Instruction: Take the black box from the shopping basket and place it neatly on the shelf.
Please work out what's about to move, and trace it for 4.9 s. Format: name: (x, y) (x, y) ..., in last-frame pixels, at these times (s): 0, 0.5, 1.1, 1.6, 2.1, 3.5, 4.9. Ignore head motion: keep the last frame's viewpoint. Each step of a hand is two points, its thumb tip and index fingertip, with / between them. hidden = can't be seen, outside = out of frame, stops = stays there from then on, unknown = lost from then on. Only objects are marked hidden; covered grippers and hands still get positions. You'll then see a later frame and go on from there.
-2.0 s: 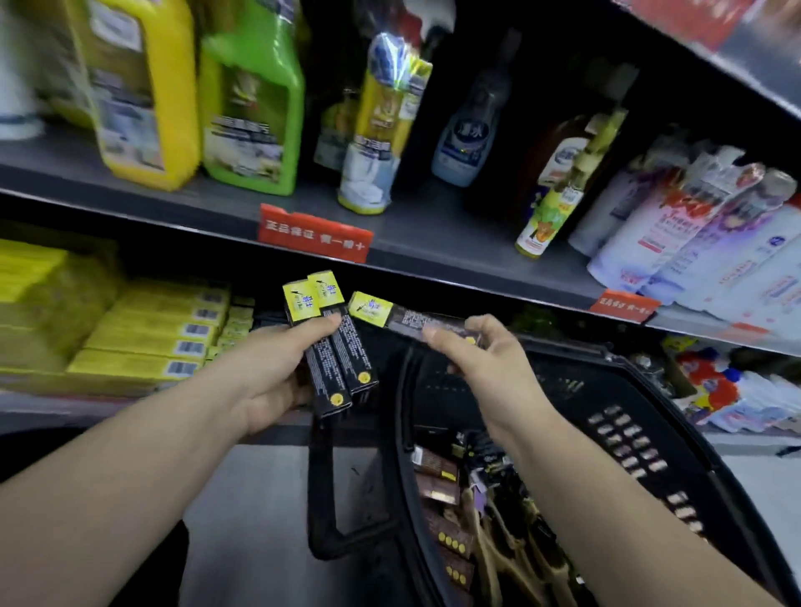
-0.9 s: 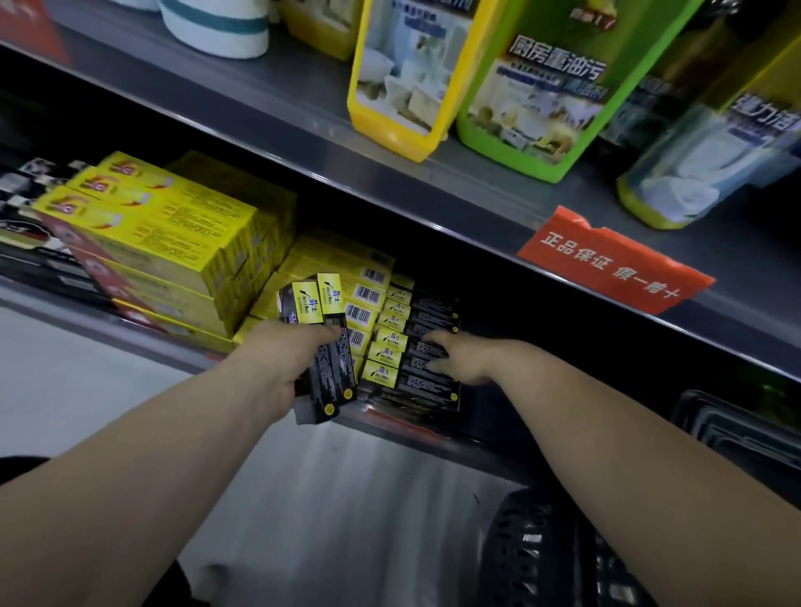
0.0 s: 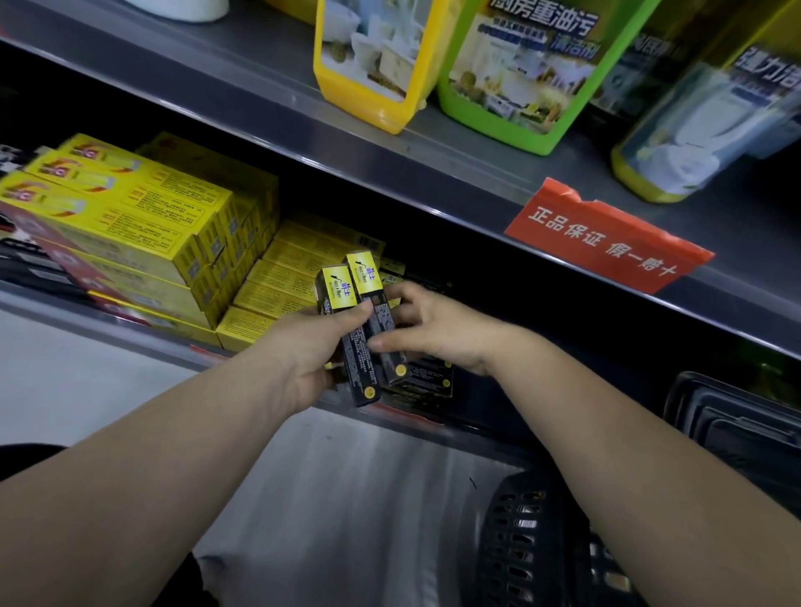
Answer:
black box with yellow end: (378, 319) (407, 320) (410, 319) (412, 318) (412, 318) hidden hidden
black box with yellow end: (350, 335) (339, 335) (376, 299) (414, 302) (425, 303) hidden hidden
left hand: (375, 305)/(369, 312) (357, 303)/(347, 321) (385, 291)/(377, 305) (409, 392)/(395, 357) (449, 362)/(448, 339) outside outside
right hand: (368, 346)/(372, 297) (414, 326)/(404, 303) (389, 337)/(384, 307) (430, 317)/(415, 290) (478, 311)/(476, 307) outside/(720, 568) outside

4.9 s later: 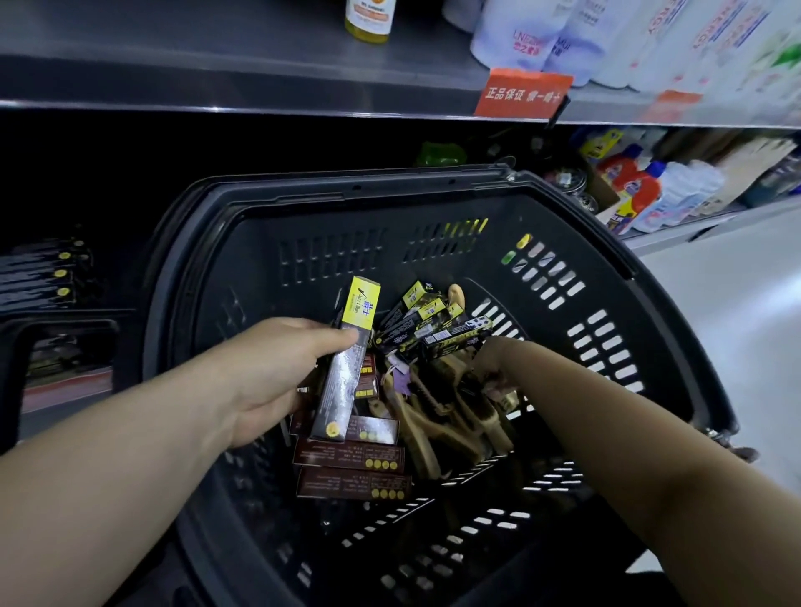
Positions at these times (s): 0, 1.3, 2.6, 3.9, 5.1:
black box with yellow end: (344, 360) (317, 316) (316, 354) (307, 330) outside
black box with yellow end: hidden (364, 298) (349, 335) (344, 305) outside
black box with yellow end: hidden hidden hidden (373, 272) outside
left hand: (361, 338)/(367, 347) (326, 302)/(328, 304) (359, 335)/(328, 313) (350, 304)/(343, 296) outside
right hand: (477, 383)/(481, 379) (391, 357)/(406, 322) (477, 340)/(459, 318) (390, 326)/(383, 267) outside

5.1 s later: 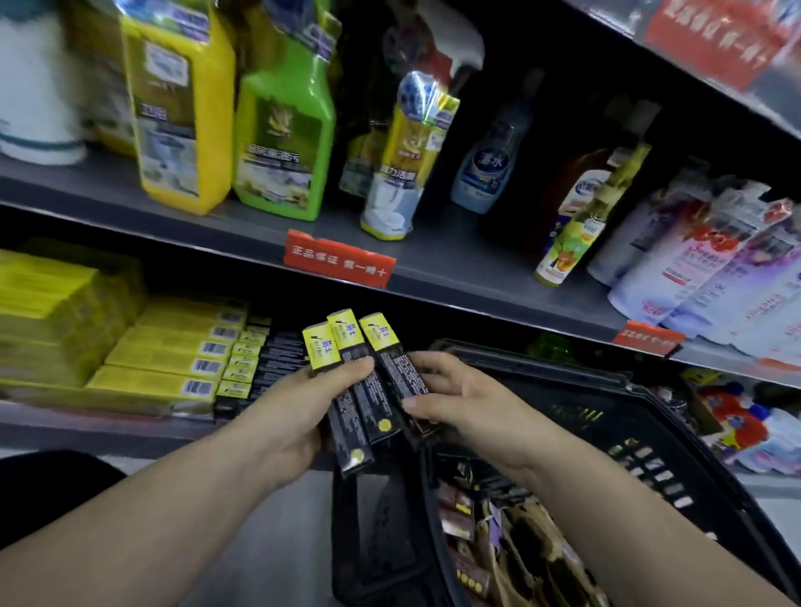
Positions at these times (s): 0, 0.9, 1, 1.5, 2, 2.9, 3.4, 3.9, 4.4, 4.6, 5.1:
black box with yellow end: (338, 398) (231, 392) (231, 388) (233, 383) (242, 372) (249, 347) (293, 297) (287, 314) (284, 313) (284, 313) hidden
black box with yellow end: (364, 375) (252, 379) (251, 377) (252, 370) (277, 325) (278, 321) (278, 321) (278, 321) hidden hidden hidden
black box with yellow end: (400, 373) (279, 328) (277, 331) (274, 330) (271, 329) (266, 326) (266, 326) (266, 326) hidden hidden hidden
left hand: (380, 365)/(377, 370) (253, 366)/(241, 378) (252, 367)/(244, 373) (253, 358)/(244, 361) (242, 337)/(236, 354) (250, 330)/(240, 355) (282, 389)/(269, 365) (280, 391)/(268, 373) (351, 354)/(355, 345) (419, 395)/(424, 374) (525, 476)/(528, 453)
right hand: (400, 403)/(395, 356) (303, 333)/(296, 329) (298, 339)/(290, 331) (304, 339)/(283, 324) (278, 337)/(284, 322) (254, 373)/(244, 350) (303, 300)/(300, 284) (306, 322)/(297, 304) (351, 337)/(340, 327) (428, 374)/(418, 366) (574, 513)/(567, 498)

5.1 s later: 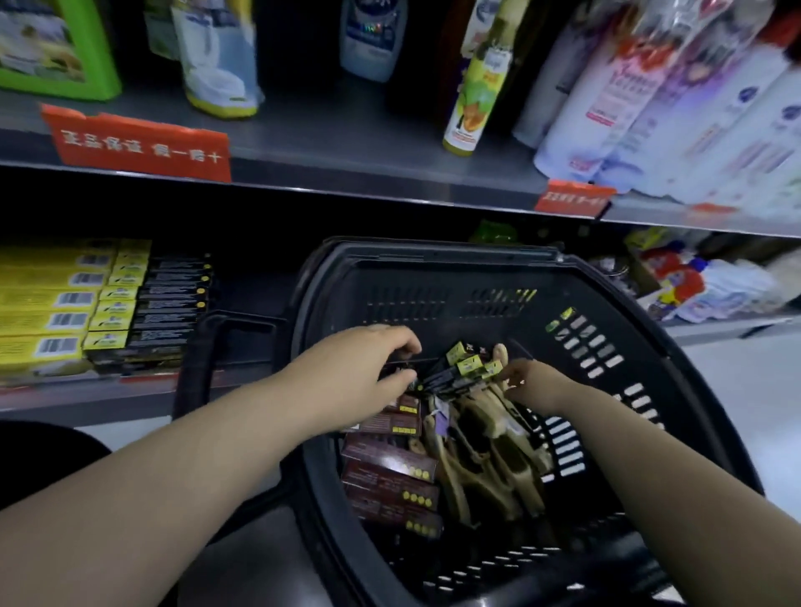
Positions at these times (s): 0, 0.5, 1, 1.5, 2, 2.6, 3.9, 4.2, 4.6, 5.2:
black box with yellow end: hidden (446, 383) (418, 354) (407, 346) (401, 338) (382, 339) (377, 324) (380, 330) (384, 338) (374, 323)
black box with yellow end: hidden hidden hidden (446, 365) (453, 346) (406, 342) (403, 315) (403, 325) (418, 335) (403, 314)
black box with yellow end: hidden hidden hidden hidden hidden (454, 372) (432, 319) (495, 331) (440, 343) (438, 317)
left hand: (420, 367)/(428, 342) (430, 381)/(438, 362) (426, 378)/(410, 350) (417, 356)/(404, 358) (422, 351)/(394, 335) (412, 346)/(390, 328) (417, 318)/(392, 313) (413, 326)/(393, 317) (434, 335)/(418, 326) (429, 315)/(405, 301)
right hand: (506, 391)/(501, 378) (475, 382)/(475, 357) (442, 320)/(435, 313) (453, 352)/(481, 346) (460, 325)/(465, 308) (418, 344)/(415, 338) (444, 372)/(429, 336) (505, 298)/(503, 295) (434, 291)/(426, 303) (404, 352)/(394, 301)

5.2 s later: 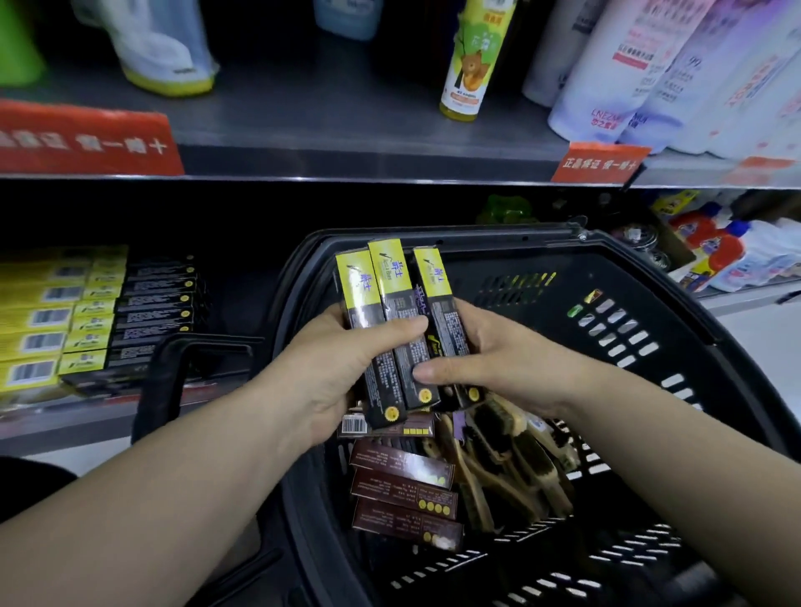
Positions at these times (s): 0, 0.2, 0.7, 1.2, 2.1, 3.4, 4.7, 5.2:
black box with yellow end: (370, 338) (278, 331) outside outside outside outside (74, 345) (85, 342)
black box with yellow end: (404, 325) (336, 305) outside outside outside (124, 323) stops
black box with yellow end: (447, 325) (410, 306) (124, 292) (117, 325) hidden (118, 304) stops
left hand: (435, 329)/(408, 307) (360, 315)/(360, 307) outside/(17, 375) outside outside/(20, 300) (20, 318)/(25, 337) (81, 366)/(53, 312) (75, 349)/(46, 310)
right hand: (408, 374)/(394, 310) (395, 330)/(395, 307) (135, 290)/(144, 295) (137, 340)/(128, 316) outside (158, 347)/(150, 304) (143, 310)/(127, 293) (158, 364)/(158, 285)

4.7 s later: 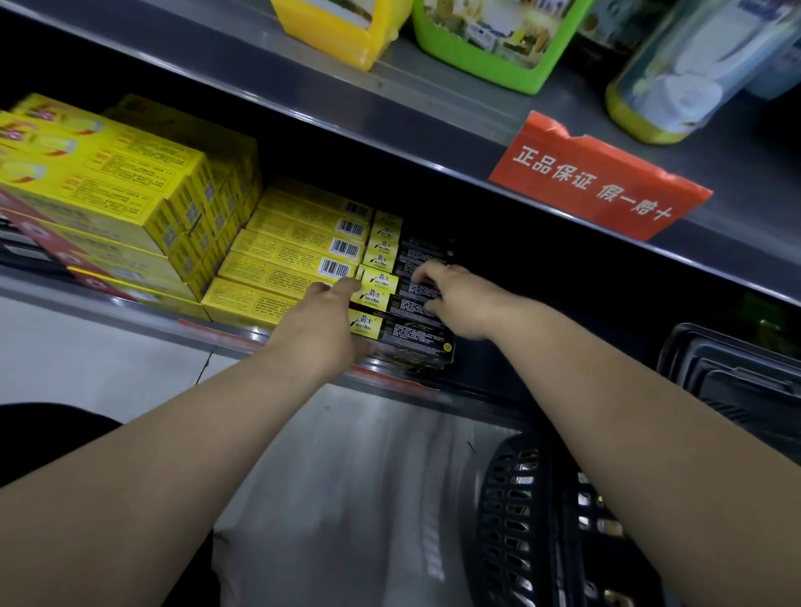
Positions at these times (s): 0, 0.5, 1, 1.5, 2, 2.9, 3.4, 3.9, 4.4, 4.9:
black box with yellow end: (398, 333) (398, 329) (410, 323) (499, 408) hidden hidden hidden hidden hidden hidden
black box with yellow end: hidden hidden hidden hidden (773, 573) (750, 498) (765, 488) outside (797, 519) (350, 323)
black box with yellow end: hidden hidden hidden hidden outside (707, 495) (673, 477) outside outside (488, 283)
left hand: (375, 342)/(360, 277) (368, 321)/(352, 271) (409, 317)/(392, 268) outside/(800, 476) (781, 556)/(770, 528) (755, 536)/(735, 509) (744, 507)/(721, 483) outside/(765, 468) outside/(793, 475) (389, 318)/(374, 320)
right hand: (424, 302)/(410, 276) (427, 364)/(432, 277) (434, 341)/(449, 266) (740, 483)/(752, 467) (725, 547)/(708, 522) (785, 465)/(760, 470) (694, 475)/(722, 475) outside outside/(782, 413) (509, 283)/(507, 271)

